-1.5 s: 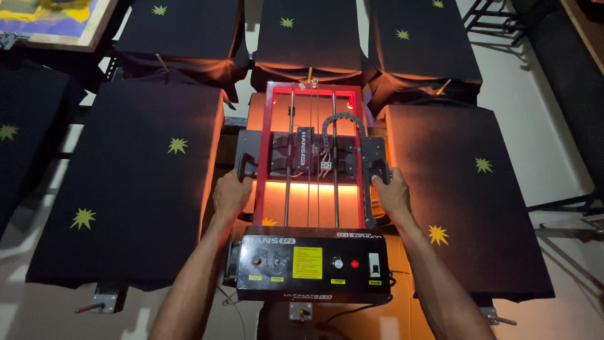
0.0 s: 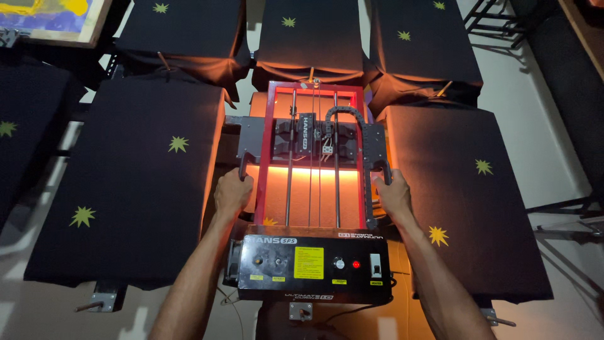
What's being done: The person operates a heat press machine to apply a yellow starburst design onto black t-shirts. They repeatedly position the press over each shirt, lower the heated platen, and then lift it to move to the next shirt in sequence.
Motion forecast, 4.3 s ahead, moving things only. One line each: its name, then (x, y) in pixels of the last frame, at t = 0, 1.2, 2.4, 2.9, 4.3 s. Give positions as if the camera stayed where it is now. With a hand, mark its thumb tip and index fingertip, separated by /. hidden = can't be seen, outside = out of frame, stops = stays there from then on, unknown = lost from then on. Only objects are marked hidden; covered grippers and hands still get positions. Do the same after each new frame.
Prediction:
left hand: (246, 181)/(247, 184) (246, 181)/(249, 184) (249, 179)/(248, 185) (251, 164)/(250, 179) (250, 166)/(254, 182)
right hand: (380, 181)/(383, 177) (377, 179)/(382, 175) (382, 179)/(388, 176) (384, 177)/(393, 178) (391, 175)/(391, 166)

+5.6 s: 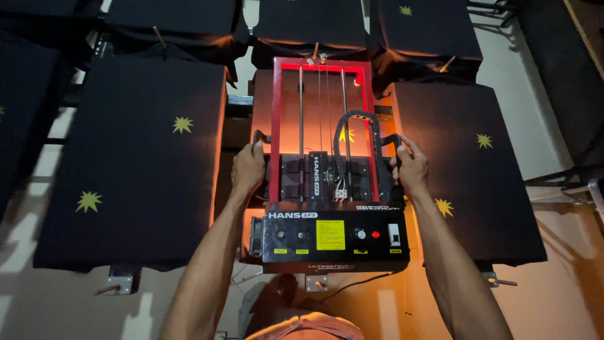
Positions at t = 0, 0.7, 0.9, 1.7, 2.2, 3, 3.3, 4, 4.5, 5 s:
left hand: (259, 144)/(260, 156) (259, 145)/(266, 158) (256, 143)/(265, 156) (256, 142)/(264, 158) (256, 143)/(265, 162) (256, 130)/(264, 150) (259, 123)/(267, 148) (254, 139)/(262, 158) (256, 140)/(263, 158) (254, 146)/(261, 165)
right hand: (401, 148)/(401, 137) (402, 148)/(402, 136) (402, 148)/(401, 138) (402, 147)/(406, 136) (401, 146)/(402, 133) (401, 144)/(400, 130) (404, 137)/(401, 123) (393, 143)/(389, 133) stops

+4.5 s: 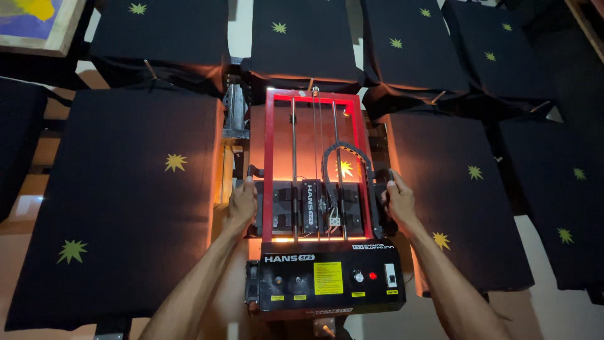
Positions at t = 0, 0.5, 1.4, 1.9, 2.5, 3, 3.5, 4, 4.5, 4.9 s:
red and black heat curing machine: (320, 201) (321, 205) (318, 204) (320, 205) (306, 208) (299, 203) (301, 203) (301, 202) (298, 203) (296, 209)
left hand: (250, 180)/(257, 197) (248, 186)/(255, 205) (247, 185)/(255, 203) (246, 183)/(254, 199) (245, 184)/(249, 208) (238, 183)/(246, 211) (241, 185)/(247, 214) (242, 184)/(248, 214) (239, 184)/(246, 214) (235, 189)/(239, 210)
right hand: (390, 182)/(386, 171) (391, 187)/(388, 175) (392, 186)/(383, 193) (391, 188)/(382, 206) (448, 246)/(449, 239) (432, 255)/(436, 242) (430, 256)/(435, 241) (440, 257)/(434, 246) (446, 266)/(444, 256) (439, 253)/(446, 262)

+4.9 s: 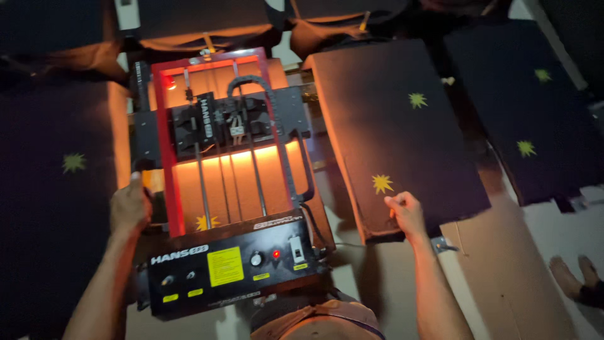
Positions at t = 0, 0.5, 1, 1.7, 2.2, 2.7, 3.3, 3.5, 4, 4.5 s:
red and black heat curing machine: (221, 184) (232, 181) (239, 180) (241, 179) (238, 180) stops
left hand: (135, 177)/(152, 198) (144, 168)/(162, 196) (161, 171)/(167, 188) (161, 174)/(169, 183) (163, 181)/(169, 191) (165, 181)/(172, 192) (163, 182)/(170, 193) (157, 183)/(165, 193) (160, 182)/(168, 191) (155, 181)/(163, 189)
right hand: (388, 199)/(395, 208) (388, 194)/(393, 204) (338, 151)/(338, 151) (304, 142)/(313, 142) (303, 140)/(312, 141) (303, 141)/(311, 142) stops

